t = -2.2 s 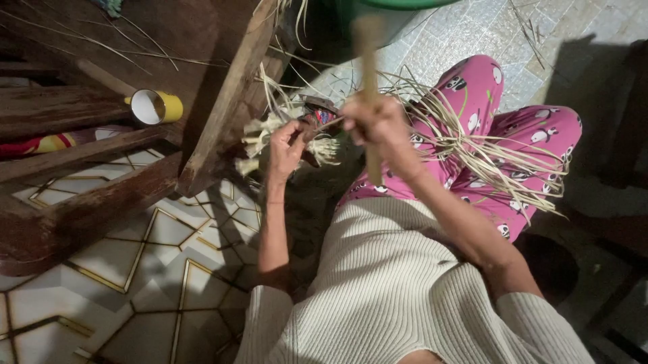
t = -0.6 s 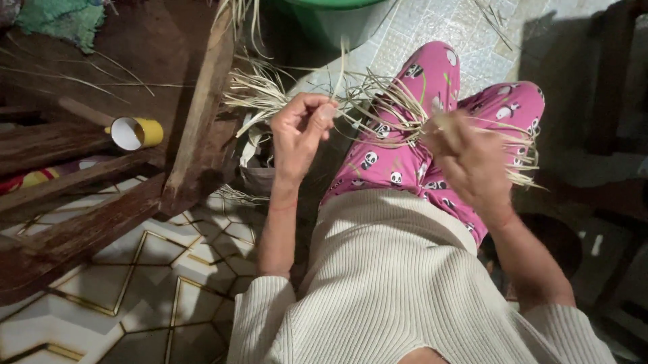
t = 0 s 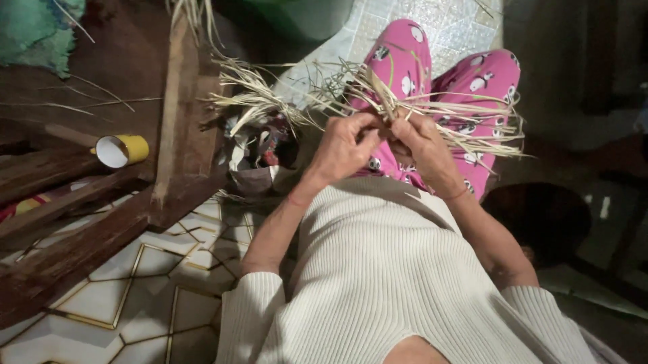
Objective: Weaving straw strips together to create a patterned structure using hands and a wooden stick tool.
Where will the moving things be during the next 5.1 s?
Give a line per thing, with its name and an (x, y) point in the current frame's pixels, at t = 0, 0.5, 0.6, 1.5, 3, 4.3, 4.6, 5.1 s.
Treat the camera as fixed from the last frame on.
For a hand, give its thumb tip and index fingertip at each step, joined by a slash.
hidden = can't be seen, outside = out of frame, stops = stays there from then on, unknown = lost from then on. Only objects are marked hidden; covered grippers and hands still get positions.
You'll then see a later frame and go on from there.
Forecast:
flat wooden stick: (387, 101) (493, 125) (510, 127) (443, 97) (530, 117) (611, 88) (472, 92) (545, 162)
single long straw strip: (373, 109) (391, 109) (388, 113) (484, 105) (375, 63) (275, 195) (431, 143) (530, 108)
bundle of loose straw strips: (258, 97) (258, 97) (258, 97) (258, 97) (258, 97) (258, 97) (258, 97) (309, 86)
left hand: (378, 137)/(386, 136) (311, 85)/(311, 87) (287, 80)/(290, 82) (437, 113)/(432, 112) (450, 112)/(451, 107) (293, 211)/(306, 231) (431, 167)/(424, 173) (376, 130)/(365, 146)
right hand: (393, 121)/(393, 137) (489, 123)/(493, 146) (515, 134)/(492, 134) (436, 112)/(444, 113) (477, 98)/(459, 94) (624, 37)/(640, 21) (453, 99)/(434, 115) (592, 135)/(595, 145)

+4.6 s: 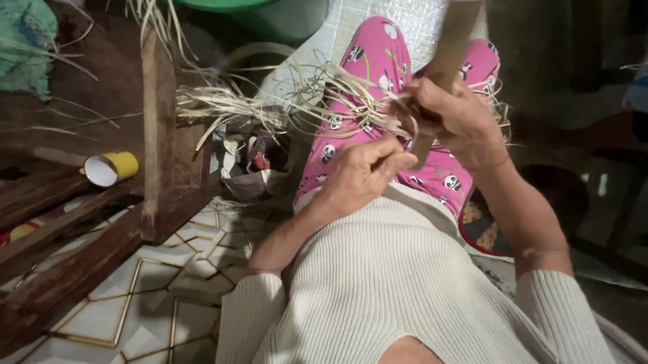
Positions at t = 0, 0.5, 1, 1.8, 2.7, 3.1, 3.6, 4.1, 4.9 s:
flat wooden stick: (440, 81) (527, 146) (489, 132) (413, 104) (582, 58) (440, 91) (462, 78) (476, 69) hidden
single long straw strip: (405, 136) (509, 90) (434, 71) (386, 140) (331, 98) (394, 170) (370, 119) (345, 106) (384, 112)
bundle of loose straw strips: (227, 105) (274, 87) (246, 98) stops
left hand: (408, 161)/(402, 168) (357, 124)/(347, 141) (326, 110)/(331, 119) (403, 147)/(403, 147) (190, 147)/(189, 162) (385, 108)/(383, 121) (344, 143)/(336, 152) (311, 102)/(304, 77) (326, 152)/(329, 161)
right hand: (421, 90)/(405, 107) (574, 114)/(578, 125) unknown

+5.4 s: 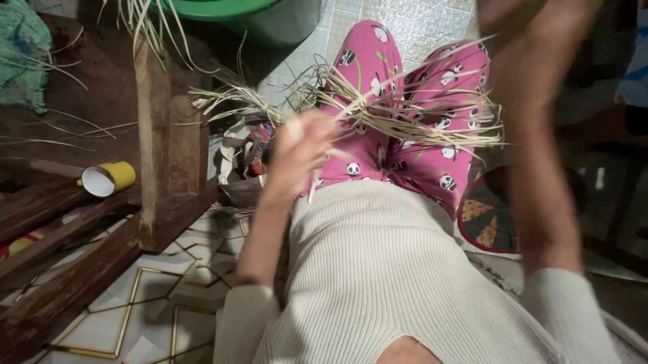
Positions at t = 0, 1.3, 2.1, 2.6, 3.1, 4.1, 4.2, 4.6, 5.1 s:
single long straw strip: (364, 99) (288, 123) (278, 72) (355, 148) (406, 114) (359, 35) (370, 39) (370, 60) (380, 105)
left hand: (333, 128)/(331, 122) (174, 194)/(165, 170) (296, 81)/(331, 79) (266, 121)/(310, 143) (377, 150)/(385, 152) (342, 69)/(343, 65) (354, 66)/(356, 64) (351, 80)/(355, 76) (358, 108)/(353, 119)

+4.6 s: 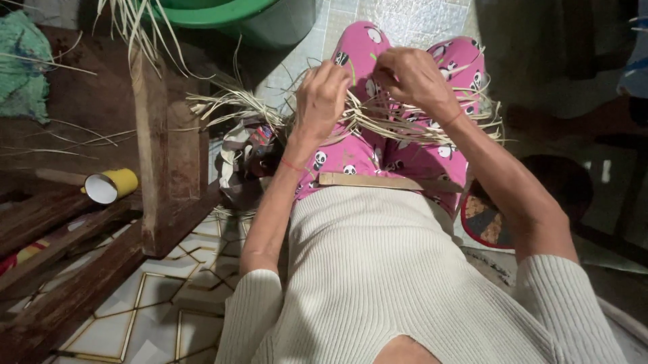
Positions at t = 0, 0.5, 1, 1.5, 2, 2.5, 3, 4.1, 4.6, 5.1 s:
partly woven straw piece: (354, 113) (363, 119) (365, 120) (360, 123) (351, 112) (349, 112) (348, 111) (350, 113) (351, 116) (354, 121)
single long straw strip: (362, 61) (374, 105) hidden hidden hidden hidden hidden hidden hidden hidden
left hand: (344, 81)/(348, 77) (353, 109)/(348, 120) (356, 115)/(354, 120) (351, 120)/(349, 124) (349, 125)/(350, 119) (347, 126)/(349, 119) (346, 126)/(349, 115) (350, 118)/(352, 120) (346, 121)/(349, 120) (350, 128)/(346, 129)
right hand: (385, 75)/(382, 77) (382, 118)/(386, 115) (378, 114)/(380, 110) (391, 91)/(395, 87) (354, 120)/(354, 112) (351, 121)/(353, 110) (348, 123)/(349, 112) (357, 117)/(355, 110) (352, 126)/(356, 119) (365, 131)/(368, 130)

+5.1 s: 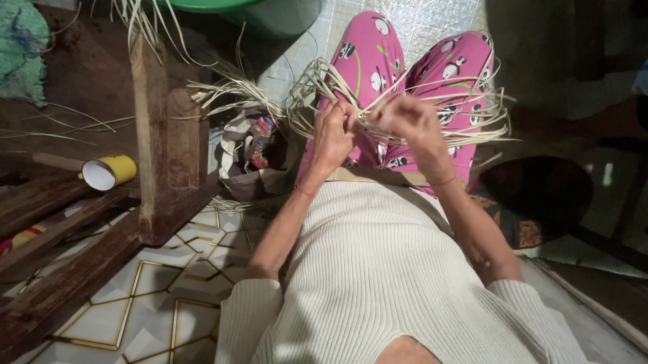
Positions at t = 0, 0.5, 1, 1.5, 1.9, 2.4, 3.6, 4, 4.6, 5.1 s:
partly woven straw piece: (361, 116) (361, 115) (359, 111) (360, 119) (357, 107) (357, 108) (353, 106) (350, 102) (348, 107) (348, 111)
left hand: (354, 123)/(350, 123) (354, 115)/(353, 116) (354, 121)/(352, 122) (355, 122)/(352, 123) (354, 103)/(356, 103) (350, 103)/(352, 106) (349, 112)/(339, 113) (342, 109)/(344, 104) (346, 116)/(345, 115) (336, 120)/(335, 120)
right hand: (370, 127)/(374, 125) (367, 122)/(366, 124) (371, 113)/(372, 98) (376, 144)/(375, 136) (573, 83)/(639, 49) (370, 139)/(362, 114) (369, 136)/(357, 119) (369, 122)/(356, 106) (370, 129)/(353, 108) (368, 130)/(351, 114)

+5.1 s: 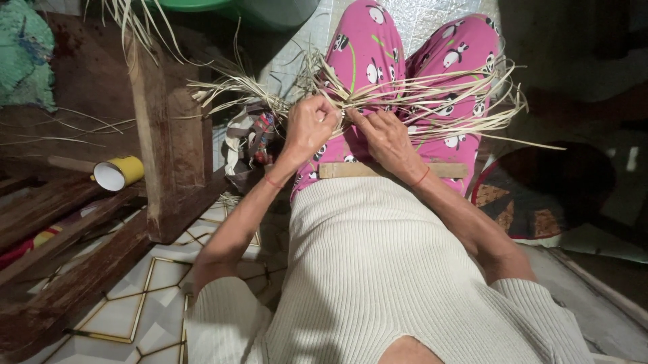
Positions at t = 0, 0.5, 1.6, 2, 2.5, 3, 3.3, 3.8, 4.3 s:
right hand: (367, 124)/(348, 108) (366, 122)/(348, 108) (349, 86)/(355, 85) (367, 102)/(366, 96) (357, 129)/(352, 118) (350, 126)/(339, 113) (349, 126)/(336, 112) (339, 127)/(335, 109) (338, 157)/(349, 156)

